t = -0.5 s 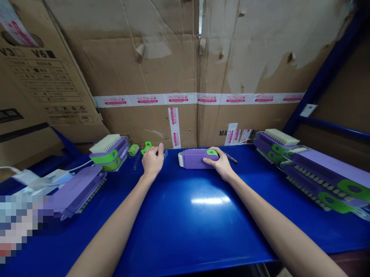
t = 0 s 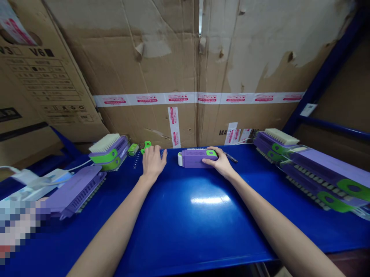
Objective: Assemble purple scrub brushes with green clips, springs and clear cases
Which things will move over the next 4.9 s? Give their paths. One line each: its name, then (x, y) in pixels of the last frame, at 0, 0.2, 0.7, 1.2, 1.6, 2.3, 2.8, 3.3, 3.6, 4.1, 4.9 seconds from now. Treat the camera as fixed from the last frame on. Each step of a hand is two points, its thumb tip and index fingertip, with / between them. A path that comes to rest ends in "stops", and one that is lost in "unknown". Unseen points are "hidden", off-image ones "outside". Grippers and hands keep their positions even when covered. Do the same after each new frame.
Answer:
clear plastic case: (164, 155) (164, 155) (166, 155) (171, 155) (172, 155) (172, 157) (177, 155) (179, 156) stops
left hand: (165, 150)/(160, 150) (165, 153)/(159, 151) (163, 159)/(161, 150) (164, 160)/(171, 153) (173, 159)/(174, 156) (175, 153)/(170, 147) (178, 157)/(177, 149) (180, 159)/(177, 150) stops
right hand: (203, 160)/(207, 149) (204, 155)/(208, 147) (206, 154)/(207, 148) (206, 154)/(208, 148) (206, 153)/(208, 150) (207, 151)/(208, 150) (212, 148)/(211, 149) (210, 151)/(209, 150) (209, 151)/(209, 150) stops

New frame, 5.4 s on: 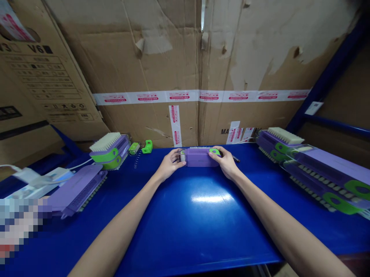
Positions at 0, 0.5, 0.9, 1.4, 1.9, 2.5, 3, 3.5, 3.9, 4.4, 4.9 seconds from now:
purple scrub brush with green clip and white end: (200, 157) (194, 158) (194, 159) (196, 157) (196, 157) (197, 159) (198, 159) (192, 157) (192, 157) (192, 157) (195, 156)
clear plastic case: (182, 156) (176, 157) (177, 157) (178, 154) (179, 152) (181, 156) (181, 156) (175, 152) (176, 153) (175, 154) (178, 153)
purple scrub brush body: (77, 191) (77, 191) (77, 191) (77, 191) (77, 191) (77, 191) (77, 191) (77, 191) (77, 191) (84, 184) (128, 168)
left hand: (188, 163)/(183, 150) (189, 164)/(178, 151) (190, 164)/(180, 151) (190, 160)/(177, 144) (186, 153)/(179, 142) (187, 164)/(182, 148) (186, 164)/(177, 147) (181, 152)/(175, 144) (174, 151)/(171, 147) (93, 180)/(86, 173) unknown
right hand: (209, 153)/(211, 150) (204, 155)/(206, 152) (203, 155)/(207, 153) (207, 150)/(208, 150) (209, 150)/(210, 150) (202, 160)/(205, 145) (203, 165)/(206, 144) (196, 169)/(195, 149) (206, 152)/(206, 145) (206, 153)/(206, 145) (207, 151)/(208, 144)

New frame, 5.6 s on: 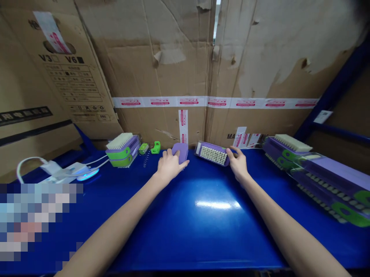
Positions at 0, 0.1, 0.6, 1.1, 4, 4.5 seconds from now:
purple scrub brush with green clip and white end: (213, 154) (215, 153) (213, 157) (202, 168) hidden (97, 189)
left hand: (188, 160)/(178, 152) (189, 158)/(179, 151) (192, 151)/(181, 146) (202, 160)/(194, 157) unknown
right hand: (227, 148)/(228, 146) (228, 148)/(230, 146) (220, 157)/(223, 146) (193, 189)/(193, 181) (208, 166)/(207, 162) (209, 165)/(207, 161)

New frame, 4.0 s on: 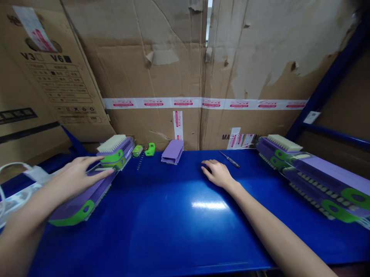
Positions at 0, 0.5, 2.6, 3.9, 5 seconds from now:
purple scrub brush body: (172, 152) (176, 150) (194, 158) (195, 155) (197, 154)
green U-shaped clip: (150, 149) (150, 149) (150, 149) (152, 147) (184, 146)
right hand: (203, 167)/(202, 163) (204, 166)/(203, 163) (206, 162)/(204, 154) (206, 162)/(206, 152) (202, 165)/(199, 155)

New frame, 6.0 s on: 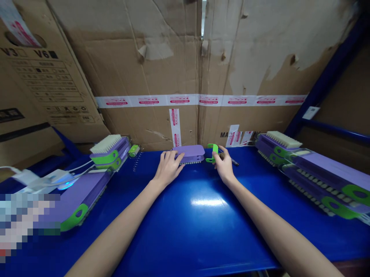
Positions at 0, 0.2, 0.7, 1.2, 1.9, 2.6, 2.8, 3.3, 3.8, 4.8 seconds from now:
left hand: (183, 163)/(184, 153) (184, 164)/(183, 154) (196, 166)/(193, 148) (198, 163)/(195, 150) (198, 164)/(195, 152) (198, 167)/(195, 154) (198, 167)/(195, 154) (198, 166)/(195, 155) (198, 166)/(195, 157) (200, 167)/(201, 146)

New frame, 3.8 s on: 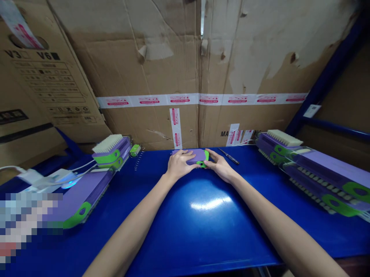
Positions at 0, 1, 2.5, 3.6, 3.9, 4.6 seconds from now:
left hand: (199, 165)/(196, 156) (200, 166)/(202, 145) (202, 170)/(200, 150) (182, 159)/(178, 150) (186, 154)/(183, 145) (163, 159)/(160, 165)
right hand: (203, 161)/(204, 148) (204, 160)/(204, 147) (203, 167)/(200, 149) (206, 161)/(199, 151) (207, 162)/(201, 149) (206, 164)/(209, 171)

